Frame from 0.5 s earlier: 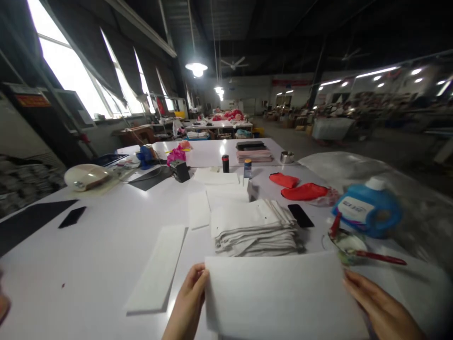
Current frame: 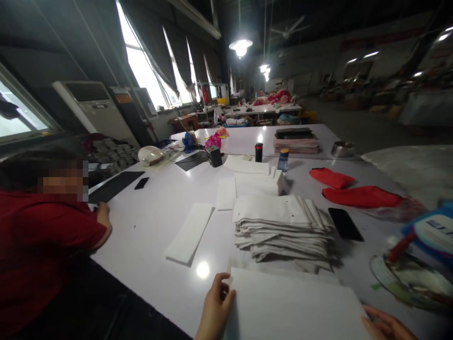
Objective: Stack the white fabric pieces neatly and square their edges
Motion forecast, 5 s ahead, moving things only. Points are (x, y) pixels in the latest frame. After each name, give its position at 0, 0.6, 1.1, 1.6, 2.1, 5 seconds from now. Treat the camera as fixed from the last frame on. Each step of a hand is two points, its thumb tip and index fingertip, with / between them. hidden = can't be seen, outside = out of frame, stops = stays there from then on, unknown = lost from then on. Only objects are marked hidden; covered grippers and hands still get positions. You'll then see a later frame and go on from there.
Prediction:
left hand: (233, 289)/(230, 279) (234, 285)/(231, 281) (237, 282)/(229, 279) (234, 282)/(233, 273) (263, 304)/(259, 277) (199, 276)/(200, 272)

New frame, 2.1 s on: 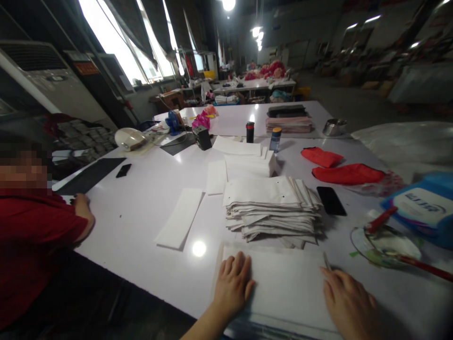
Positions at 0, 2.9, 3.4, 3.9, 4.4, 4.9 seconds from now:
white rectangular fabric piece: (181, 216) (181, 216) (182, 216) (212, 216) (283, 267) (275, 285)
left hand: (253, 282)/(250, 258) (190, 262)/(190, 258) (160, 243)/(166, 241) (126, 244)/(130, 235) (220, 252)/(220, 250) (226, 268)/(223, 264)

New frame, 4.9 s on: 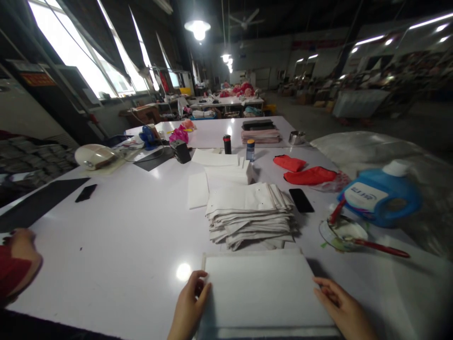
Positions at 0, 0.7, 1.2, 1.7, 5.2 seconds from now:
white rectangular fabric piece: (197, 190) (197, 190) (197, 190) (197, 190) (188, 184)
left hand: (210, 282)/(207, 279) (208, 283)/(207, 279) (208, 284)/(209, 277) (237, 292)/(238, 268) (175, 196)/(177, 195)

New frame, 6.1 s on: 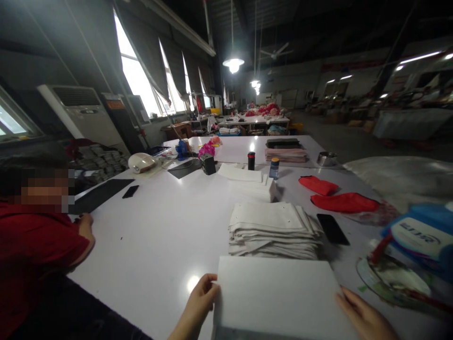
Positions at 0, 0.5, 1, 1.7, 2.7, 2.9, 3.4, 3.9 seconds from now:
white rectangular fabric piece: (277, 296) (280, 313) (275, 318) (280, 318) (274, 316) stops
left hand: (221, 285)/(219, 283) (225, 296)/(221, 286) (227, 297)/(222, 288) (226, 298)/(223, 290) (258, 310)/(265, 288) (256, 308)/(266, 287) (252, 306)/(256, 275) (253, 319)/(251, 278)

